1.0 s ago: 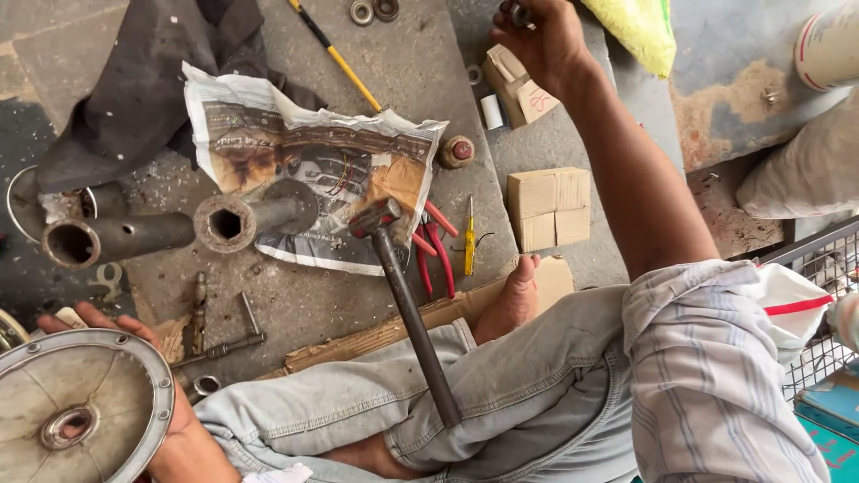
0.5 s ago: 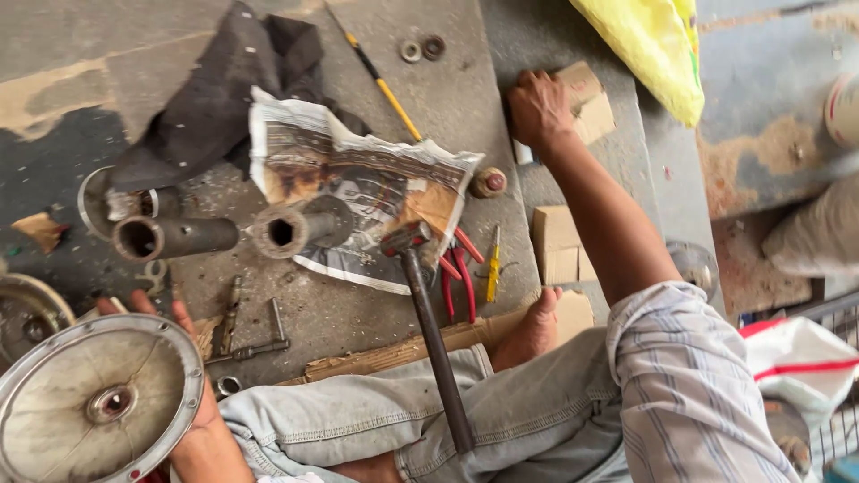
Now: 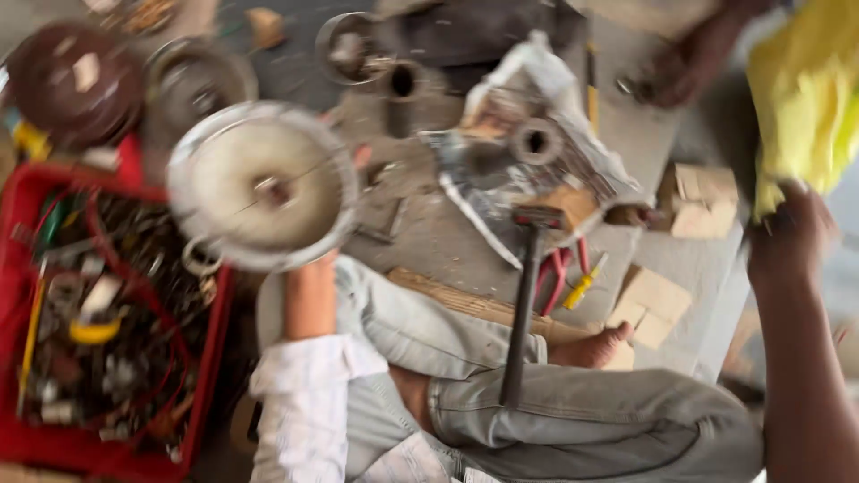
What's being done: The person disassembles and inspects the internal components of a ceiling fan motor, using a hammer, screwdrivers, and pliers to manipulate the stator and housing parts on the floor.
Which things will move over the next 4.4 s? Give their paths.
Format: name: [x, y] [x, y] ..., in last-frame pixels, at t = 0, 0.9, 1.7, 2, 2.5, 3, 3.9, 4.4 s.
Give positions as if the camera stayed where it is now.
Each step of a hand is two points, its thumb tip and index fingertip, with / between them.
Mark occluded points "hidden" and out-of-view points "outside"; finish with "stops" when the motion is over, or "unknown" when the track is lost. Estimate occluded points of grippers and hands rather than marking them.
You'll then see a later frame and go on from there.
round grey metal fan motor cover: [264, 186] [331, 190] [340, 179] [301, 190] [207, 216] [213, 220] [442, 238] [437, 231]
hammer with dark metal handle: [525, 302] [525, 302] [525, 302] [525, 302] [525, 302] [525, 302] [525, 302] [527, 281]
small steel ball bearing: hidden [272, 219] [264, 216] [292, 200] [202, 216] [206, 218] [438, 242] [436, 233]
small steel ball bearing: hidden hidden hidden [270, 198] [177, 96] [176, 120] [171, 158] [171, 158]
left hand: [280, 159]/[311, 122] [278, 176]/[319, 146] [306, 165]/[330, 145] [271, 185]/[295, 145] [166, 191]/[189, 155] [154, 191]/[179, 156] [419, 208]/[408, 193] [403, 210]/[394, 192]
right hand: [762, 218]/[766, 199] [295, 234]/[285, 195] [288, 226]/[283, 198] [263, 213]/[248, 186] [192, 96]/[173, 81] [176, 112]/[164, 107] [483, 237]/[493, 216] [506, 265]/[527, 232]

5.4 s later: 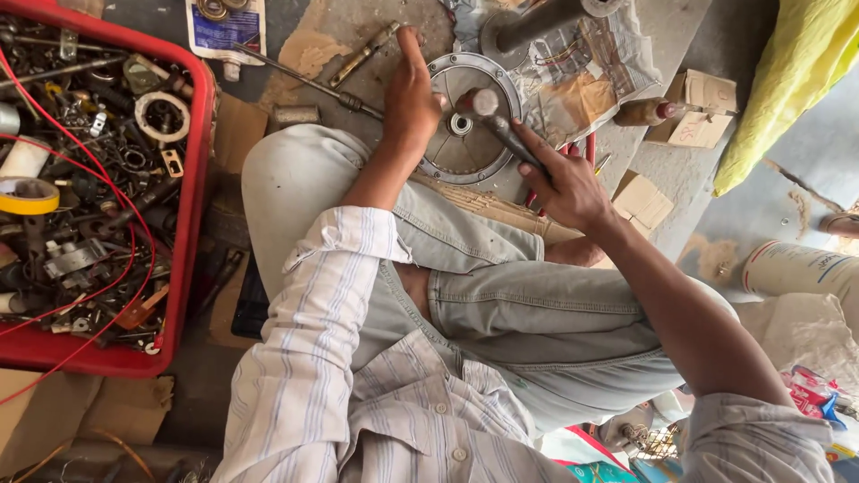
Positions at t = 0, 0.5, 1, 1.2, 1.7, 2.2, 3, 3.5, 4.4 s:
hammer with dark metal handle: [521, 145] [513, 162] [535, 158] [520, 162] [524, 165] [528, 153] [534, 161] [527, 165] [526, 172]
right hand: [523, 168]/[518, 119] [526, 181]/[516, 134] [543, 178]/[537, 130] [531, 189]/[525, 140] [530, 190]/[524, 143] [529, 180]/[527, 130] [534, 183]/[531, 130] [530, 187]/[527, 137] [524, 187]/[518, 136]

